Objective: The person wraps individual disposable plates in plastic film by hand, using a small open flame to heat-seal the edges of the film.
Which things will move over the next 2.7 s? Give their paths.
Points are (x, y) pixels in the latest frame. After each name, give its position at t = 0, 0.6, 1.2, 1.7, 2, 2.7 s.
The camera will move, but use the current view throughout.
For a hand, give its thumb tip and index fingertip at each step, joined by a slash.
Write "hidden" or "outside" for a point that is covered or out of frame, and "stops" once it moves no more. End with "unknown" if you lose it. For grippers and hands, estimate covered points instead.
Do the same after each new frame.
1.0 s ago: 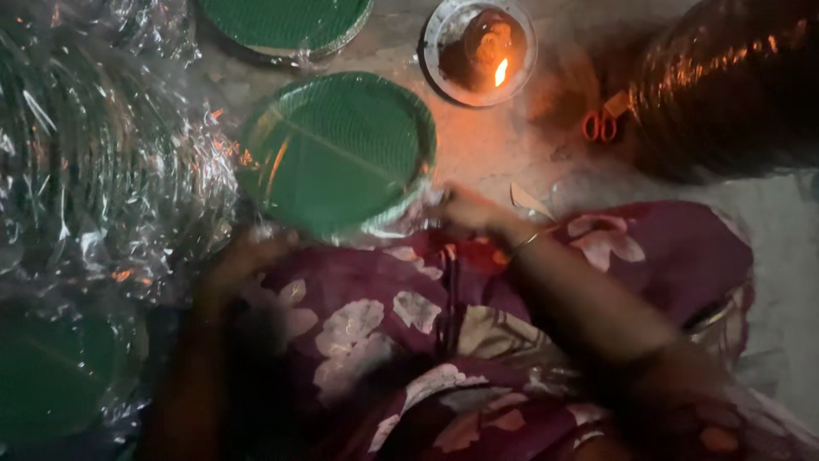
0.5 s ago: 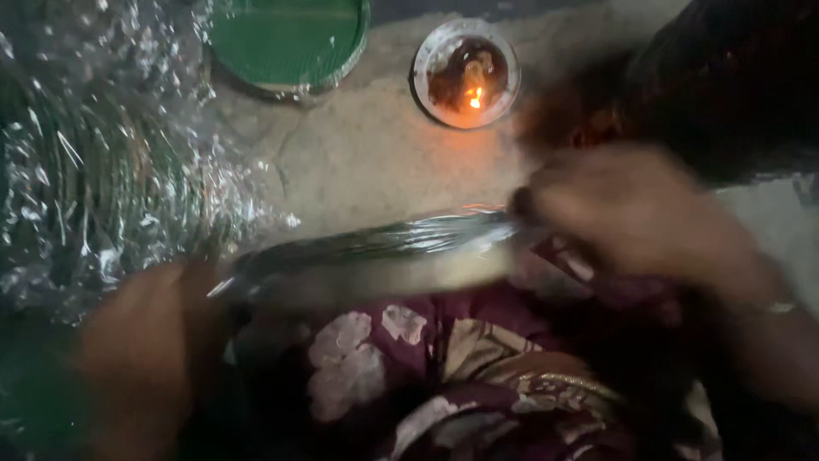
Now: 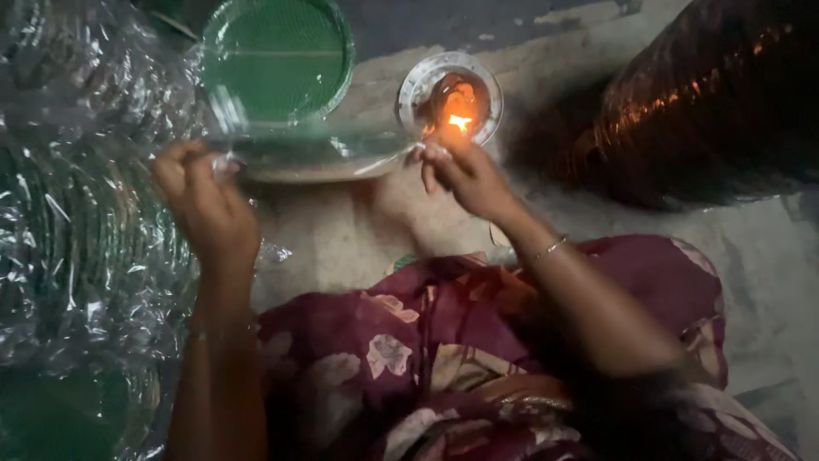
plastic-wrapped green disposable plates with beige underside: (326, 154) (407, 225) (392, 236) (433, 255) (402, 251) (394, 225)
left hand: (223, 169)/(222, 162) (346, 158)/(344, 150) (313, 166)/(313, 161) (301, 187)/(316, 190) (290, 197)/(309, 206) (342, 226)/(321, 212)
right hand: (430, 156)/(423, 167) (470, 162)/(474, 158) (445, 204)/(443, 183) (352, 221)/(347, 208) (423, 178)/(424, 169) (466, 158)/(472, 167)

